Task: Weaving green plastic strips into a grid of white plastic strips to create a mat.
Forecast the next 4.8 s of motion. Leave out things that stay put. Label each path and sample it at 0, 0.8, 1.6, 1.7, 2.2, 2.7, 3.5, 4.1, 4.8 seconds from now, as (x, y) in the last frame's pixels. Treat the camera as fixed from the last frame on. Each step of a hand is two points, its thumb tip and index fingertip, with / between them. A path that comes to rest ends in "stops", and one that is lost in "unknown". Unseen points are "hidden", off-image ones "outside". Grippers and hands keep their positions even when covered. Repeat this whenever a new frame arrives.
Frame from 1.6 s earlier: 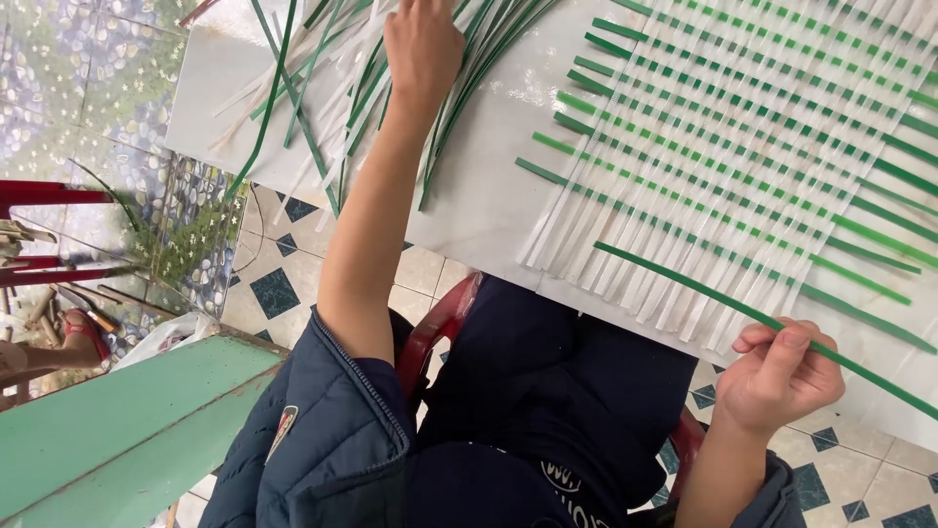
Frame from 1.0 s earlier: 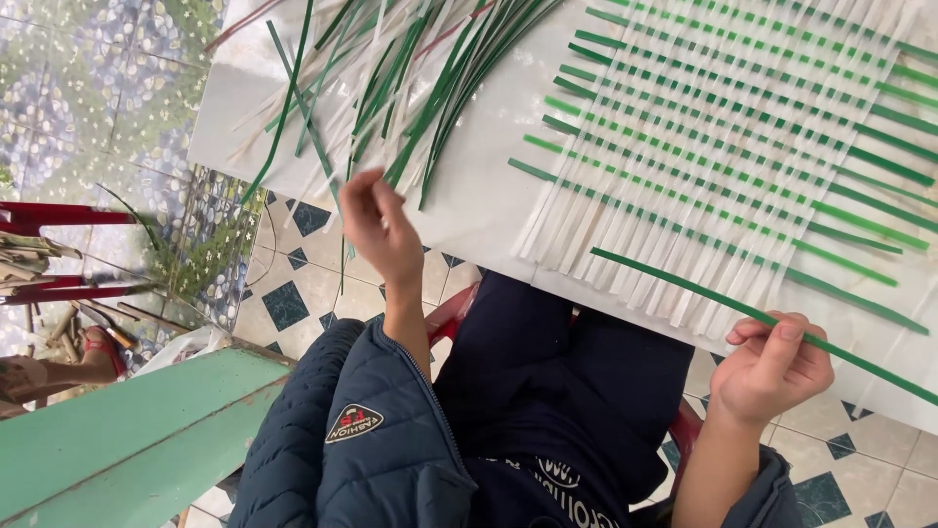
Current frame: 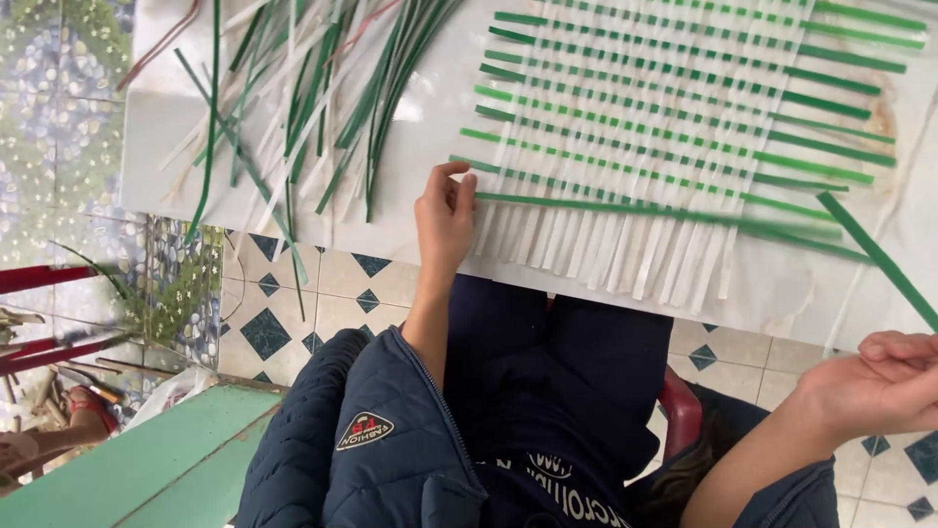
green plastic strip: (912, 293) (895, 299) (643, 257) (643, 261) (629, 264) (629, 233) (656, 203) (687, 259) (741, 260)
green plastic strip: (652, 211) (634, 217) (639, 184) (639, 185) (641, 185) (642, 186) (644, 188) (657, 275) (315, 78)
left hand: (468, 176)/(469, 171) (465, 181)/(463, 190) (458, 182)/(472, 187) (453, 175)/(471, 186) (461, 188)/(472, 187) (468, 201)/(473, 195) (465, 203)/(472, 200) (460, 234)/(471, 229) (286, 163)/(289, 153)
right hand: outside/(899, 352) (923, 316)/(846, 331) (599, 255)/(581, 237) (597, 254)/(582, 235) (587, 252)/(576, 231) (597, 259)/(590, 232) (616, 264)/(615, 228) (656, 259)/(651, 255) (749, 266)/(743, 270)

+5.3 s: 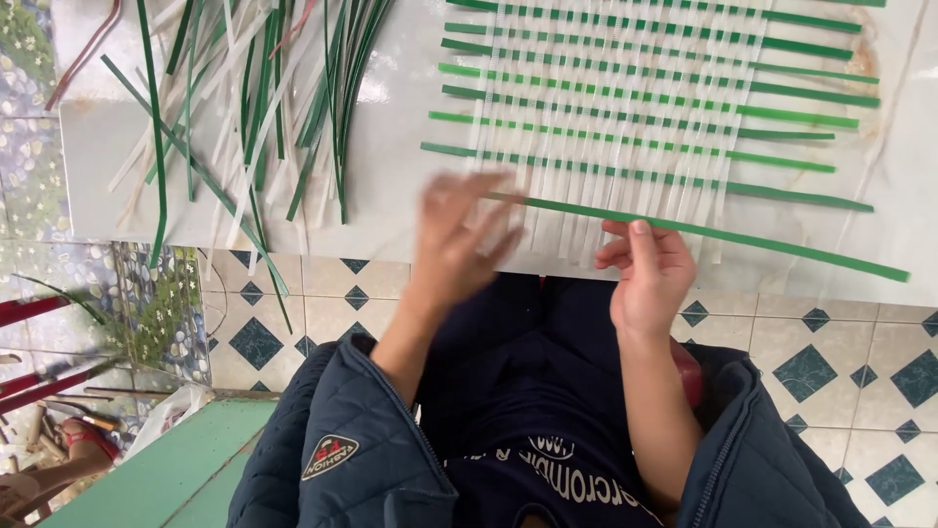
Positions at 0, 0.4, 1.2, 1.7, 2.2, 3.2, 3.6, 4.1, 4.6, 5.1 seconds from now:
green plastic strip: (686, 229) (643, 229) (610, 199) (605, 201) (607, 201) (603, 201) (604, 202) (626, 230) (835, 348) (878, 311)
left hand: (509, 211)/(510, 185) (524, 223)/(529, 204) (523, 225)/(524, 189) (524, 228)/(526, 189) (524, 229)/(525, 190) (522, 228)/(525, 189) (514, 223)/(526, 189) (523, 230)/(545, 217) (676, 252)/(686, 233) (689, 272)/(702, 231)
right hand: (638, 225)/(630, 229) (629, 248)/(613, 226) (571, 260)/(608, 206) (608, 262)/(663, 211) (621, 257)/(672, 213) (656, 248)/(704, 218) (659, 246)/(705, 217) (697, 252)/(732, 225) (752, 286)/(761, 272) (814, 271)/(801, 282)

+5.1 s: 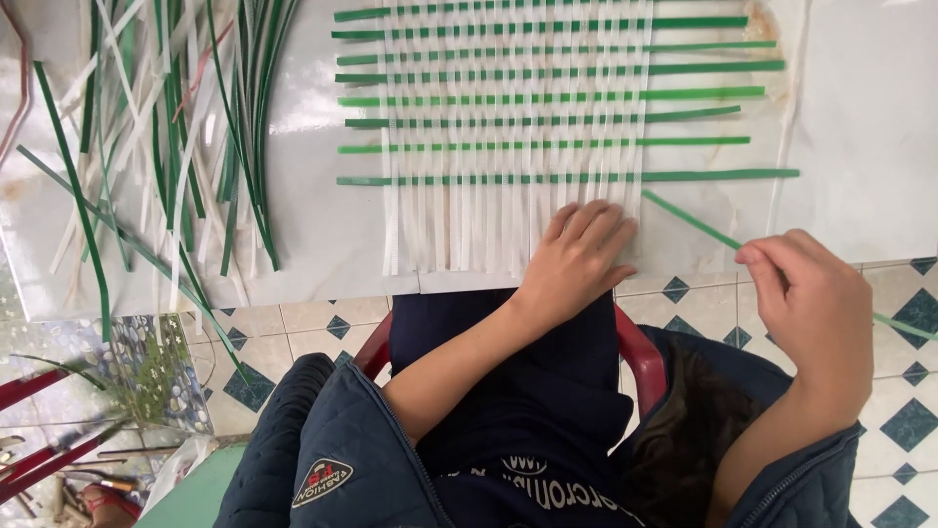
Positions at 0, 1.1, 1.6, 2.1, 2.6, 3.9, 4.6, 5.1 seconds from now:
green plastic strip: (821, 286) (817, 281) (812, 280) (807, 265) (806, 263) (789, 264) stops
left hand: (629, 268)/(629, 226) (614, 273)/(611, 220) (641, 265)/(615, 222) (621, 275)/(615, 221) (605, 266)/(612, 217) (608, 276)/(592, 239) (593, 265)/(592, 235) (601, 253)/(588, 233)
right hand: (751, 251)/(742, 263) (726, 239)/(747, 272) (720, 238)/(727, 273) (708, 226)/(735, 260) (708, 223)/(741, 258) (684, 225)/(711, 255) (686, 224)/(715, 257) (682, 229)/(707, 259)

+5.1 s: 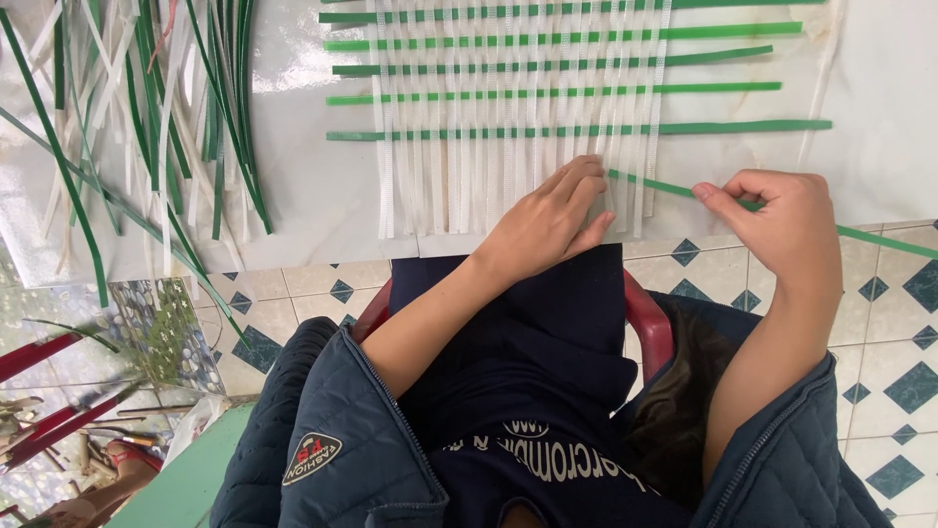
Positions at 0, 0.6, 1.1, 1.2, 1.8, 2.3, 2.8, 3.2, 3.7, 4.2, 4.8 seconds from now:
left hand: (611, 213)/(598, 191) (613, 232)/(595, 186) (609, 241)/(609, 167) (603, 223)/(608, 166) (579, 194)/(607, 161) (584, 202)/(614, 164) (582, 231)/(603, 170) (588, 214)/(586, 183) (599, 229)/(589, 178) (599, 231)/(594, 178) (596, 220)/(589, 173)
right hand: (699, 187)/(724, 221) (686, 179)/(716, 209) (686, 177)/(717, 208) (687, 178)/(716, 208) (684, 179)/(718, 204) (684, 177)/(716, 207) (685, 179)/(718, 210) (685, 183)/(713, 212) (670, 174)/(700, 197) (690, 176)/(722, 211) (686, 181)/(699, 199)

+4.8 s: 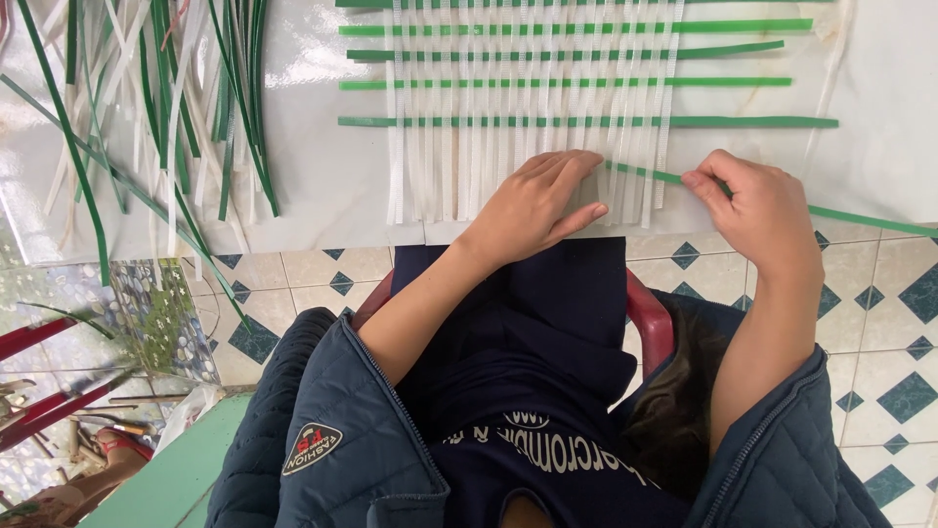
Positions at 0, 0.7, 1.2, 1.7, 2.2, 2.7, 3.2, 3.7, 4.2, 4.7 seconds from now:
left hand: (604, 209)/(599, 162) (575, 229)/(600, 154) (575, 230)/(600, 163) (577, 220)/(577, 188) (579, 224)/(583, 190) (576, 202)/(575, 190) (568, 212)/(572, 197) (563, 214)/(576, 197) (573, 207)/(567, 211) (582, 219)/(559, 215)
right hand: (693, 176)/(705, 194) (681, 170)/(702, 195) (682, 170)/(705, 195) (682, 170)/(706, 195) (681, 168)/(706, 192) (679, 171)/(705, 194) (684, 195)/(688, 184) (682, 189)/(687, 187) stops

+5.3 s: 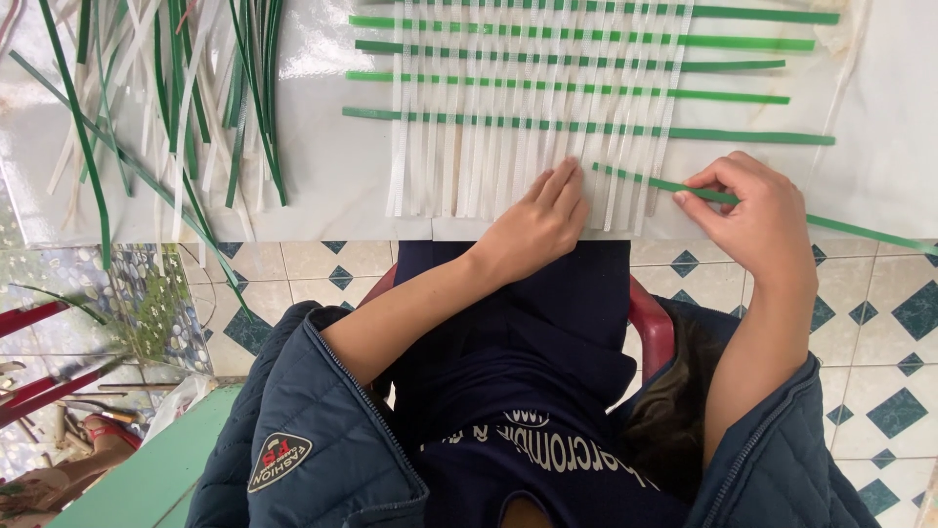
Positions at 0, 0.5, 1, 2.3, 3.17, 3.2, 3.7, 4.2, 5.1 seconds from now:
green plastic strip: (791, 214) (797, 217) (796, 218) (779, 207) (772, 206) (772, 206) (771, 206) (770, 205) (760, 209)
left hand: (574, 206)/(572, 198) (579, 213)/(572, 199) (565, 200)/(573, 177) (559, 225)/(588, 154) (581, 203)/(564, 139) (584, 205)/(566, 140) (586, 206)/(563, 141) (592, 211)/(575, 155) (527, 199)/(570, 165)
right hand: (681, 194)/(689, 196) (683, 195)/(691, 198) (681, 198)/(688, 197) (667, 189)/(675, 182) (679, 191)/(685, 186) (679, 192)/(685, 186) (677, 192)/(683, 186) (667, 186)/(676, 182) (677, 192)/(680, 189)

